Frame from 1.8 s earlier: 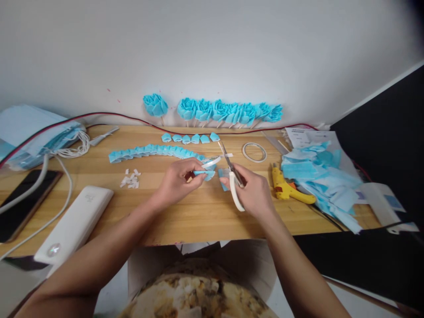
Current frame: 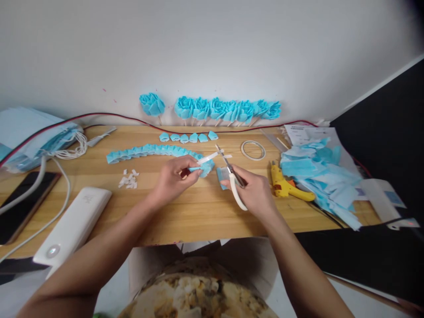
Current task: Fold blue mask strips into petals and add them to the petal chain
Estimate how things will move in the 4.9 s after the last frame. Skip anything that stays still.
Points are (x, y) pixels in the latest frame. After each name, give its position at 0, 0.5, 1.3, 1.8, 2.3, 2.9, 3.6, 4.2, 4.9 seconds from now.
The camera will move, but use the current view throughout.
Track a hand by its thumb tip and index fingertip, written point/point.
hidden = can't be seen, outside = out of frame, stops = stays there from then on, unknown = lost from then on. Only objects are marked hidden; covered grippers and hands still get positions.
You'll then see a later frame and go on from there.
white-handled scissors: (233, 176) (234, 178) (228, 207) stops
thin white tape roll: (207, 158) (208, 158) (197, 149) (212, 165) (230, 154) stops
blue mask strip petal: (195, 169) (195, 168) (187, 157) (194, 170) (190, 159) (195, 165) stops
left hand: (201, 170)/(201, 175) (200, 170)/(198, 176) (189, 152)/(184, 159) (196, 164)/(192, 167) (194, 156)/(188, 161) (198, 160)/(194, 167) stops
right hand: (222, 180)/(224, 172) (224, 180)/(225, 171) (237, 216)/(223, 201) (227, 162)/(216, 167) (231, 158)/(228, 161) (217, 177)/(212, 176) (201, 170)/(201, 171) (198, 168)/(202, 156) (199, 167)/(203, 168)

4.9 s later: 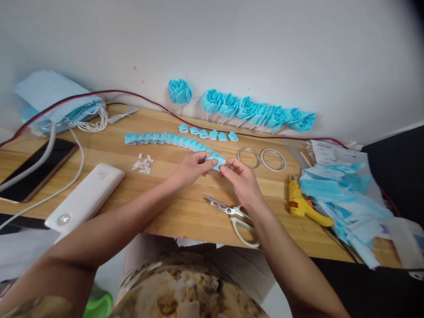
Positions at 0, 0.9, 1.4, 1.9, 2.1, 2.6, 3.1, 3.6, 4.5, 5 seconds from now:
left hand: (219, 162)/(213, 167) (219, 161)/(217, 163) (215, 165)/(213, 167) (215, 161)/(212, 166) (215, 162)/(212, 166) (217, 165)/(213, 169) (218, 168)/(214, 172) (219, 168)/(213, 172) (219, 169)/(216, 172) (224, 169)/(222, 171)
right hand: (218, 166)/(221, 168) (224, 167)/(227, 172) (226, 165)/(224, 171) (228, 209)/(223, 206) (223, 209)/(220, 208) (230, 199)/(227, 202) (231, 172)/(222, 171) (229, 170)/(217, 170) (234, 169)/(226, 158) (227, 170)/(224, 157)

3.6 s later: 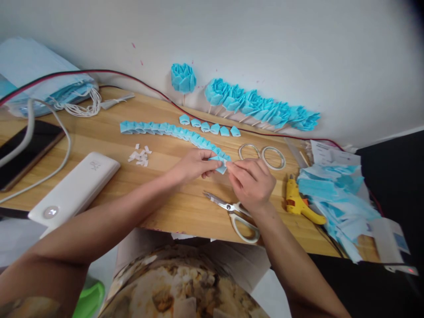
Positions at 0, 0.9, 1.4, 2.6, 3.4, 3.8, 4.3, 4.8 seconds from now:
blue mask strip petal: (220, 164) (222, 164) (226, 164) (228, 161) (221, 155) (223, 156) stops
left hand: (222, 163)/(217, 167) (222, 164)/(219, 168) (228, 165)/(226, 167) (223, 164)/(217, 168) (218, 156)/(212, 161) (219, 157)/(215, 162) (220, 158)/(216, 165) (222, 159)/(217, 168)
right hand: (233, 167)/(221, 166) (239, 165)/(231, 153) (231, 166)/(229, 153) (237, 161)/(228, 152) (236, 168)/(231, 166) (216, 202)/(212, 202) (220, 195)/(217, 199) (238, 162)/(233, 165)

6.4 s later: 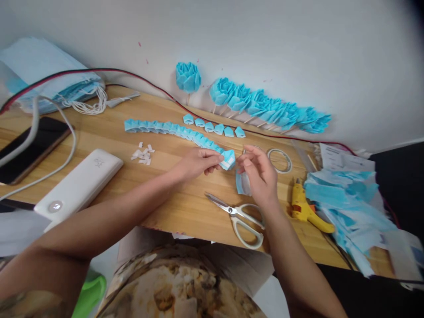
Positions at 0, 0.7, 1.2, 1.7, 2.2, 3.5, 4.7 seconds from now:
blue mask strip petal: (227, 159) (233, 163) (230, 164) (233, 165) (230, 166) (232, 158) (288, 143)
left hand: (224, 157)/(221, 166) (228, 165)/(226, 168) (225, 164)/(221, 170) (226, 168)/(223, 172) (227, 163)/(222, 168) (225, 161)/(220, 167) (157, 159)/(152, 138)
right hand: (245, 161)/(241, 147) (231, 167)/(234, 151) (240, 162)/(236, 149) (243, 160)/(234, 151) (242, 160)/(234, 151) (231, 169)/(232, 150) (278, 157)/(288, 145)

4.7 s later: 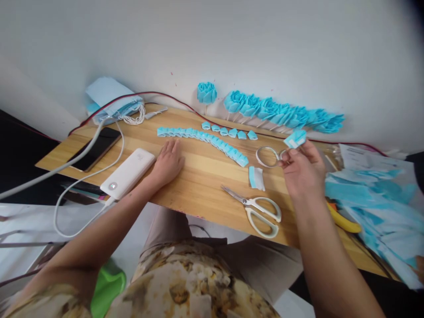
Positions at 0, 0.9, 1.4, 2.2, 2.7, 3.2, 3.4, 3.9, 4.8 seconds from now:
blue mask strip petal: (295, 139) (292, 177) (290, 183) (302, 191) (301, 194) (299, 190) (301, 192) (297, 190) (300, 194)
white power bank: (129, 173) (137, 156) stops
left hand: (182, 157)/(178, 141) (146, 160)/(136, 142) (184, 159)/(186, 149) (175, 154)/(176, 142) (171, 150)/(175, 148) (172, 158)/(175, 154) (173, 160)/(175, 157) (171, 145)/(167, 148) (169, 145)/(171, 145)
right hand: (287, 151)/(296, 141) (284, 187)/(294, 177) (281, 194)/(289, 184) (293, 199)/(303, 192) (292, 202)/(302, 195) (288, 199)/(300, 191) (289, 201)/(301, 193) (287, 200)/(297, 192) (288, 203)/(297, 197)

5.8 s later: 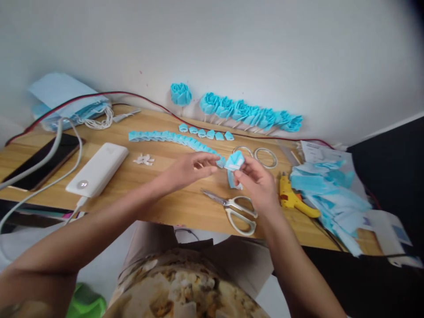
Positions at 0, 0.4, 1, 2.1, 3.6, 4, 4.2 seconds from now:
blue mask strip petal: (235, 161) (224, 154) (217, 151) stops
left hand: (215, 168)/(218, 163) (223, 159)/(215, 163) (218, 158)/(208, 162) (219, 160)/(210, 163) (217, 160)/(214, 162) stops
right hand: (234, 171)/(234, 159) (232, 156)/(226, 151) (222, 155)/(222, 162) (223, 156)/(224, 163) (221, 163)/(220, 167) (221, 163)/(220, 168) (224, 160)/(221, 166)

